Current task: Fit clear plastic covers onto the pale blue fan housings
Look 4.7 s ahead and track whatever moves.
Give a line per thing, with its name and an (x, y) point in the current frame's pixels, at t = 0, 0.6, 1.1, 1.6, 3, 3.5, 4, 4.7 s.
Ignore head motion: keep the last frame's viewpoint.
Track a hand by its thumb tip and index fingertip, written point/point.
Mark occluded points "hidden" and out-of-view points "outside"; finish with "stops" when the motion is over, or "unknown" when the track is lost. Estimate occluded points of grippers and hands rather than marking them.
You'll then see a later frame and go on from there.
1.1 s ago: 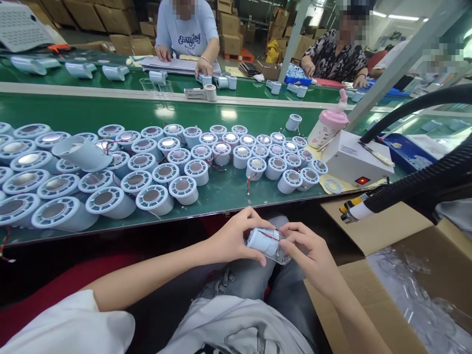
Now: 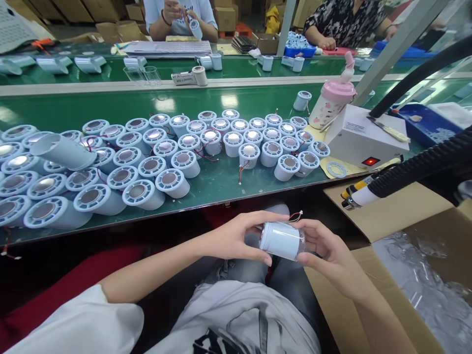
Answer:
pale blue fan housing: (280, 240) (281, 245) (281, 246) (280, 241) (227, 92) stops
clear plastic cover: (285, 241) (286, 246) (285, 247) (284, 244) (227, 95) stops
pale blue fan housing: hidden (215, 161) (215, 161) (215, 161) (215, 161) (215, 161) (237, 203) (265, 233)
clear plastic cover: hidden hidden hidden hidden hidden hidden (338, 252) (281, 243)
left hand: (272, 270)/(291, 220) (274, 274)/(294, 226) (273, 277)/(293, 230) (273, 270)/(288, 222) unknown
right hand: (296, 253)/(292, 229) (300, 234)/(291, 235) (295, 223)/(283, 259) (289, 265)/(286, 230) unknown

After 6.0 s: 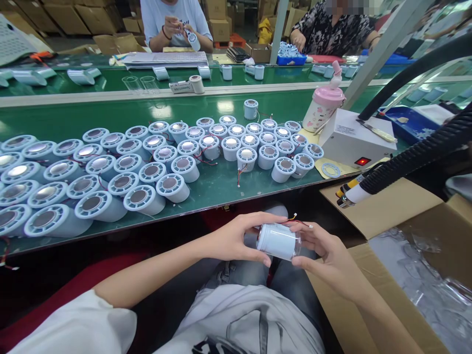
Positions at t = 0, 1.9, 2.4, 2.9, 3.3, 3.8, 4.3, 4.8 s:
pale blue fan housing: (246, 159) (241, 162) (241, 166) (253, 246) (263, 233) (271, 233) (276, 235) (304, 216)
clear plastic cover: hidden (343, 229) (305, 245) (279, 229) (276, 238) (279, 236) (282, 237) (311, 221)
left hand: (272, 271)/(291, 221) (234, 163)/(255, 161) (243, 158)/(247, 166) (273, 239)/(270, 243) (270, 258)/(276, 219) (273, 253)/(280, 217) (270, 263)/(286, 214) (309, 226)/(310, 201)
right hand: (291, 257)/(290, 233) (358, 235)/(343, 228) (313, 253)/(301, 238) (283, 246)/(273, 242) (283, 232)/(285, 249) (283, 253)/(280, 232) (290, 253)/(289, 230) (314, 231)/(319, 221)

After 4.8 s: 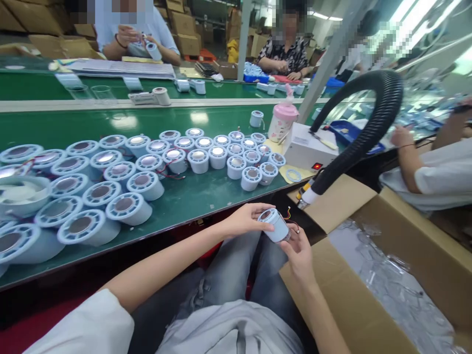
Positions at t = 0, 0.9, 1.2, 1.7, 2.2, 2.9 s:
pale blue fan housing: (274, 224) (278, 245) (274, 256) (271, 260) (271, 261) (269, 280)
clear plastic cover: (279, 229) (283, 247) (280, 258) (276, 262) (276, 263) (274, 283)
left hand: (276, 234)/(278, 209) (271, 269)/(287, 228) (263, 284)/(287, 237) (260, 290)/(284, 241) (260, 293)/(281, 241) (264, 315)/(274, 255)
right hand: (282, 238)/(287, 227) (286, 266)/(289, 238) (287, 275)/(287, 247) (291, 259)/(285, 248) (290, 242)/(276, 259) (292, 294)/(287, 274)

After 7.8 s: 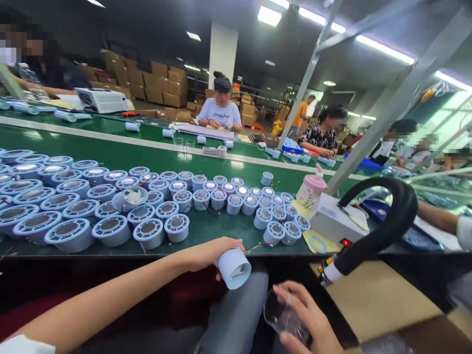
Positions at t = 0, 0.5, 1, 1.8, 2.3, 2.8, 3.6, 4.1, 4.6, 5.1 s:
pale blue fan housing: (234, 267) (262, 300) (258, 301) (273, 308) (281, 322) (286, 329) (285, 332) (285, 333) (287, 335) (282, 325)
clear plastic cover: (285, 317) (289, 314) (275, 304) (280, 315) (288, 325) (292, 332) (290, 335) (291, 336) (293, 339) (287, 328)
left hand: (242, 243)/(244, 263) (273, 313)/(273, 291) (270, 304)/(269, 300) (269, 341)/(284, 292) outside/(290, 295) outside/(296, 300) outside/(295, 303) outside/(296, 306) outside/(298, 311) (281, 353)/(289, 299)
right hand: (280, 336)/(273, 294) (279, 334)/(279, 317) (267, 324)/(268, 312) (293, 298)/(291, 319) outside/(295, 317) outside/(299, 317) (305, 325)/(295, 319) (306, 311)/(294, 328) (299, 307)/outside (301, 352)/(297, 317)

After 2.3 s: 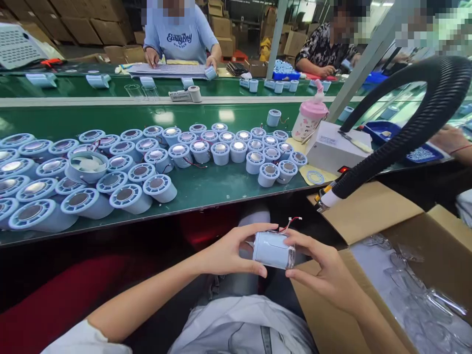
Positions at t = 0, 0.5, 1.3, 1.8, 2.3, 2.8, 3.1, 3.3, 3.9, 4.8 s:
pale blue fan housing: (271, 250) (275, 255) (273, 257) (274, 258) (275, 258) (271, 253) (274, 260) (273, 261) (275, 260) (276, 264)
clear plastic cover: (277, 251) (280, 256) (278, 258) (280, 259) (281, 260) (275, 253) (277, 261) (276, 262) (278, 261) (279, 266)
left hand: (269, 281)/(278, 228) (270, 286)/(283, 231) (267, 288)/(282, 234) (266, 289)/(283, 237) (265, 291)/(285, 240) (269, 274)/(277, 232) (268, 293)/(282, 233) (266, 288)/(280, 233) (272, 282)/(279, 241) (268, 294)/(282, 237)
right hand: (288, 271)/(283, 244) (292, 270)/(286, 243) (292, 249)/(284, 244) (293, 238)/(283, 250) (287, 234)/(284, 277) (289, 266)/(284, 245) (287, 275)/(280, 241) (282, 283)/(276, 246) (290, 272)/(284, 237) (291, 273)/(285, 248)

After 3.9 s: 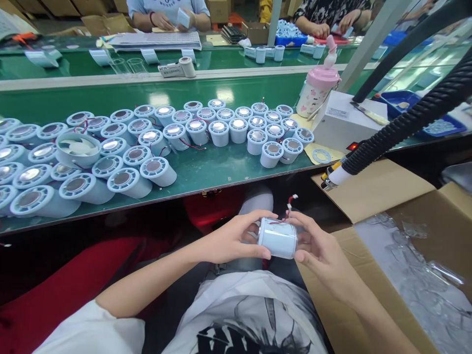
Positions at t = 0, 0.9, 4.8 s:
left hand: (274, 259)/(281, 221) (270, 271)/(284, 217) (257, 192)/(263, 209)
right hand: (292, 249)/(286, 217) (294, 251)/(288, 228) unknown

